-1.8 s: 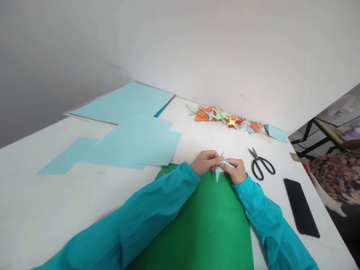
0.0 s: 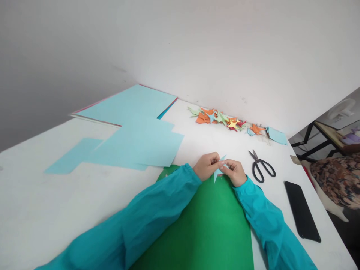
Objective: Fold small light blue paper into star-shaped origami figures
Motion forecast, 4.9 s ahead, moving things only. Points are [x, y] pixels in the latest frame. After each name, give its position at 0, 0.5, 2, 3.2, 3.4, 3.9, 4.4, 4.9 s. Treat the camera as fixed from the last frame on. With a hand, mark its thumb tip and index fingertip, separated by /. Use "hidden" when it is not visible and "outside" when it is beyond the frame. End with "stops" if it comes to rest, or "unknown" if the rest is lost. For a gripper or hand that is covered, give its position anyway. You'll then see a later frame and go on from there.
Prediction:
light blue origami star: [219, 169] [218, 176] [226, 164] [220, 162] [220, 166] [226, 166] [226, 171] [225, 166]
left hand: [225, 162]/[218, 166] [224, 165]/[215, 171] [226, 164]/[219, 173] [223, 156]/[219, 162] [226, 160]/[217, 165] [225, 158]/[217, 171] [229, 162]/[220, 176] [225, 156]/[217, 170]
right hand: [218, 168]/[218, 167] [215, 172]/[218, 177] [223, 162]/[224, 167] [226, 159]/[226, 166] [226, 159]/[226, 164] [220, 167]/[219, 173] [221, 170]/[220, 175] [230, 157]/[225, 169]

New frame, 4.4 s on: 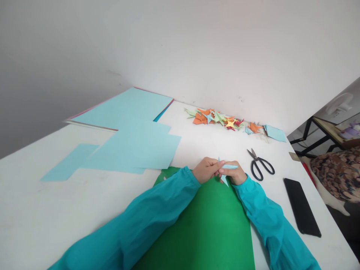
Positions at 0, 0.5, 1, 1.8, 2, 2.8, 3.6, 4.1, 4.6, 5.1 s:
light blue origami star: [224, 170] [223, 165] [222, 165] [218, 154] [220, 152] [215, 154] [218, 156] stops
left hand: [226, 161]/[218, 176] [222, 156]/[215, 170] [224, 161]/[218, 167] [220, 156]/[214, 142] [222, 161]/[220, 143] [220, 158]/[220, 151] [222, 167]/[222, 153] [222, 167]/[223, 153] [223, 167]/[223, 154] [220, 161]/[225, 156]
right hand: [219, 170]/[218, 174] [228, 156]/[223, 168] [229, 155]/[227, 164] [223, 159]/[225, 159] [226, 157]/[227, 158] [217, 168]/[216, 163] [223, 160]/[224, 158] [225, 159]/[225, 159] [223, 160]/[225, 159] [223, 161]/[222, 159]

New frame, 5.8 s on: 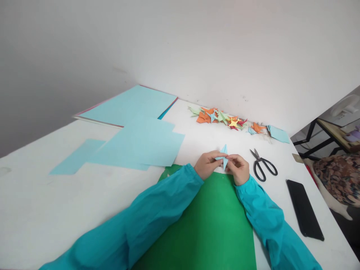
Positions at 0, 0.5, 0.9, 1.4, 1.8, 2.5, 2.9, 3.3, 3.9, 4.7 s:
left hand: [225, 162]/[229, 157] [224, 162]/[227, 158] [225, 162]/[227, 159] [226, 161]/[222, 145] [226, 162]/[225, 157] [226, 160]/[223, 159] [226, 161]/[222, 159] [226, 160]/[223, 159] [226, 167]/[224, 162] [228, 167]/[225, 158]
right hand: [227, 161]/[227, 159] [227, 161]/[226, 159] [228, 160]/[229, 158] [227, 159]/[227, 162] [225, 162]/[226, 164] [230, 159]/[226, 164] [224, 161]/[224, 164] [226, 159]/[226, 163] [224, 161]/[228, 166] [227, 158]/[228, 165]

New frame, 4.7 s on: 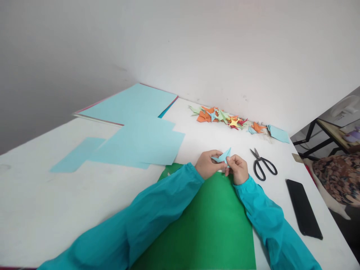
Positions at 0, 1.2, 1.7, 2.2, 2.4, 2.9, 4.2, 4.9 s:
left hand: [228, 166]/[225, 157] [229, 165]/[224, 166] [227, 163]/[223, 165] [229, 165]/[224, 166] [229, 162]/[222, 167] [229, 161]/[222, 168] [223, 157]/[220, 140] [225, 160]/[224, 155]
right hand: [227, 157]/[228, 165] [228, 159]/[227, 167] [228, 159]/[225, 166] [227, 159]/[223, 167] [228, 157]/[224, 165] [228, 157]/[226, 166] [226, 158]/[229, 156] [224, 161]/[226, 156]

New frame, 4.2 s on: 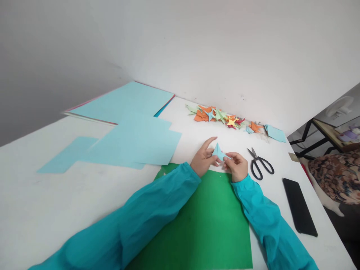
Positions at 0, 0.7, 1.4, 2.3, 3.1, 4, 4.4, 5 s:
left hand: [221, 157]/[217, 140] [222, 159]/[221, 154] [223, 158]/[222, 157] [222, 157]/[222, 155] [223, 161]/[223, 153] stops

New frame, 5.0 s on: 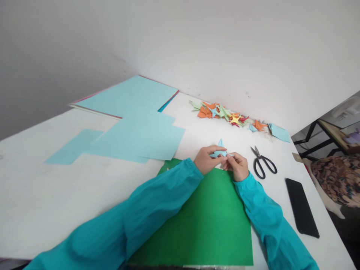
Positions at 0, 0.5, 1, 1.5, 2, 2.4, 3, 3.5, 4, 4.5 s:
right hand: [227, 155]/[225, 159] [227, 155]/[225, 159] [227, 156]/[226, 159] [226, 157]/[225, 160] [228, 155]/[226, 161] [228, 155]/[225, 161] [225, 158]/[225, 159] [224, 161]/[224, 160] stops

